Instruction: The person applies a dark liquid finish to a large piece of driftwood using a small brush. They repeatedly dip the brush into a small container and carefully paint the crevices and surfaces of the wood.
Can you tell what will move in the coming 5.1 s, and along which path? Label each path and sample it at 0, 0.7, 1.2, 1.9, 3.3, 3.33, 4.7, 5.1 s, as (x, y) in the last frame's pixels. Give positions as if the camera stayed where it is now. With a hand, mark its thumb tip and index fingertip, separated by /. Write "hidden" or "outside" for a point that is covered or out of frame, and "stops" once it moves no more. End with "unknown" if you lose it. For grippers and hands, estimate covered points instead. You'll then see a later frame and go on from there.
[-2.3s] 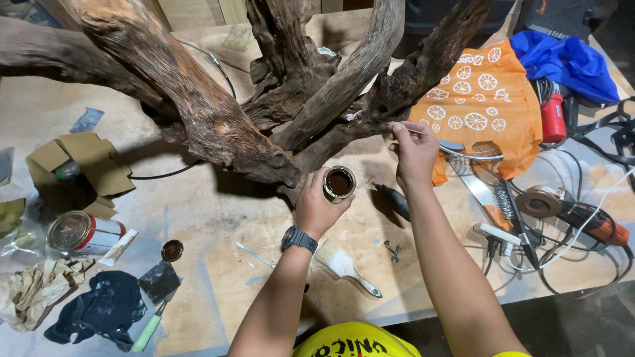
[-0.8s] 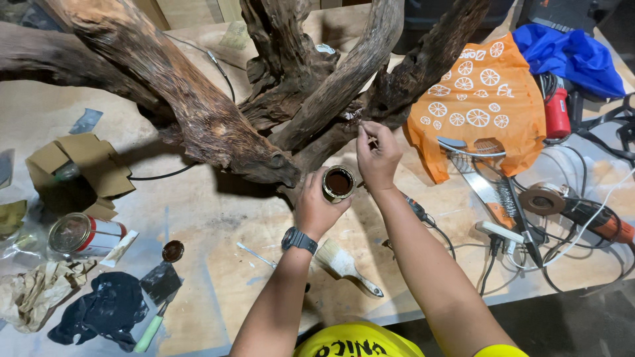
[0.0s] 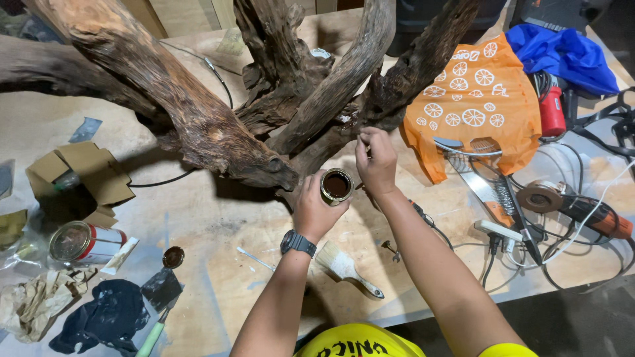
small thin stick brush: (360, 135) (360, 135) (354, 176) (353, 177) (377, 126) stops
right hand: (361, 137)/(362, 140) (362, 137)/(362, 140) (353, 175)/(355, 166) (353, 177)/(353, 170) (384, 128)/(388, 127) (382, 127)/(387, 126) (378, 120)/(381, 118) (371, 125)/(374, 122)

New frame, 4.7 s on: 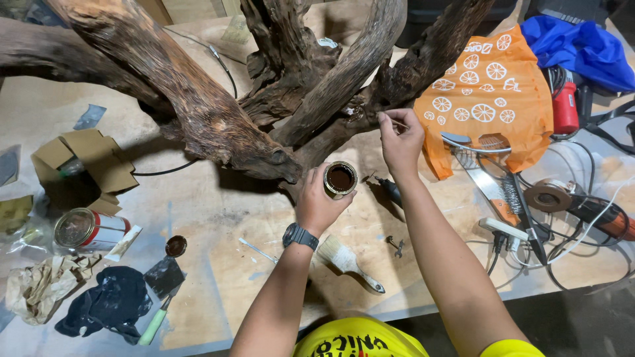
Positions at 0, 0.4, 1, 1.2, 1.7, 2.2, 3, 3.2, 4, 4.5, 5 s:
small thin stick brush: (382, 117) (382, 120) (384, 120) (374, 127) (365, 140) (367, 140) (365, 134) (367, 132) (375, 145) (378, 142) (354, 169)
right hand: (385, 112)/(388, 111) (378, 117)/(381, 115) (380, 117)/(379, 115) (374, 122)/(373, 120) (363, 138)/(362, 137) (365, 139)/(363, 138) (367, 142)/(365, 140) (369, 140)/(367, 138) (372, 140)/(370, 140) (384, 141)/(404, 125) (354, 171)/(353, 160)

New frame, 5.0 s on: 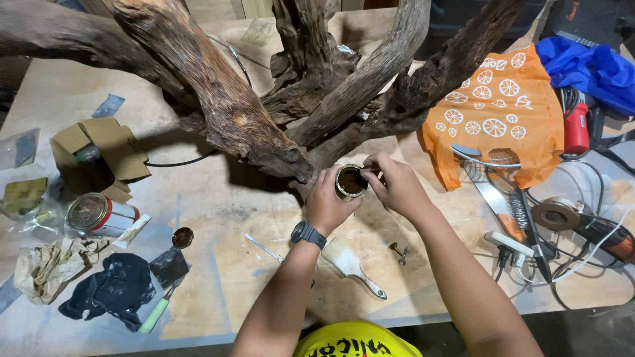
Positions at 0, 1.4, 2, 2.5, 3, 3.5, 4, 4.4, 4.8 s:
small thin stick brush: (366, 174) (383, 164) (389, 125) (392, 127) (398, 127) (398, 128) (398, 128) (397, 136) (367, 172)
right hand: (366, 176)/(367, 165) (389, 163)/(399, 160) (393, 122)/(401, 123) (398, 126)/(405, 126) (404, 125)/(405, 126) (407, 125)/(408, 129) (407, 125)/(407, 129) (403, 131)/(402, 135) (372, 170)/(373, 166)

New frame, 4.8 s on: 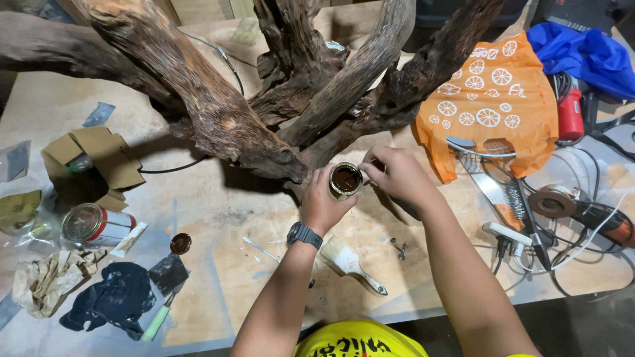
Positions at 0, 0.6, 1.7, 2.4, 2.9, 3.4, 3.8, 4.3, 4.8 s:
small thin stick brush: (361, 170) (376, 162) (386, 124) (386, 121) (385, 123) (371, 162) (361, 175) (375, 164) (389, 119)
right hand: (366, 167)/(367, 163) (382, 156)/(385, 159) (391, 120)/(391, 123) (393, 118)/(393, 121) (391, 120)/(391, 122) (377, 157)/(379, 156) (366, 172)/(367, 169) (381, 158)/(382, 158) (396, 117)/(395, 118)

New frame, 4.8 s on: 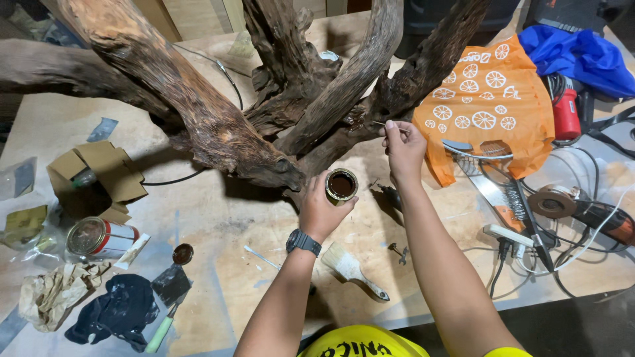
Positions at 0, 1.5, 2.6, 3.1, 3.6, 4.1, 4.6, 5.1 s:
small thin stick brush: (383, 124) (361, 135) (355, 132) (352, 180) (360, 173) (373, 154) (363, 134) (364, 134)
right hand: (390, 121)/(389, 123) (358, 139)/(358, 130) (360, 140)/(352, 132) (354, 174)/(350, 178) (364, 172)/(355, 170) (377, 156)/(367, 150) (362, 144)/(362, 130) (363, 144)/(361, 130)

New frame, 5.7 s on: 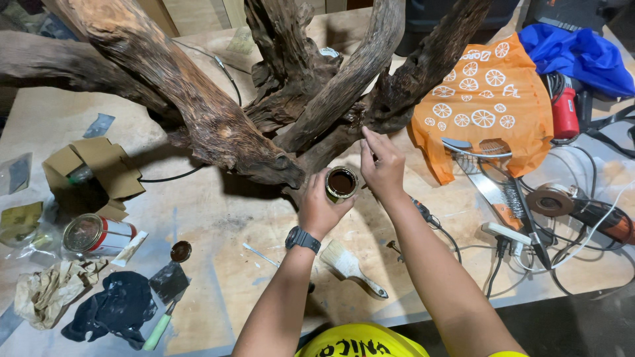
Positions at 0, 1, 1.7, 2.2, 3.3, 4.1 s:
small thin stick brush: (364, 132) (346, 178) (361, 176) (369, 162) (357, 127) (356, 133)
right hand: (363, 139)/(360, 126) (349, 175)/(346, 177) (367, 171)/(361, 168) (381, 156)/(378, 154) (357, 137)/(354, 126) (357, 141)/(354, 130)

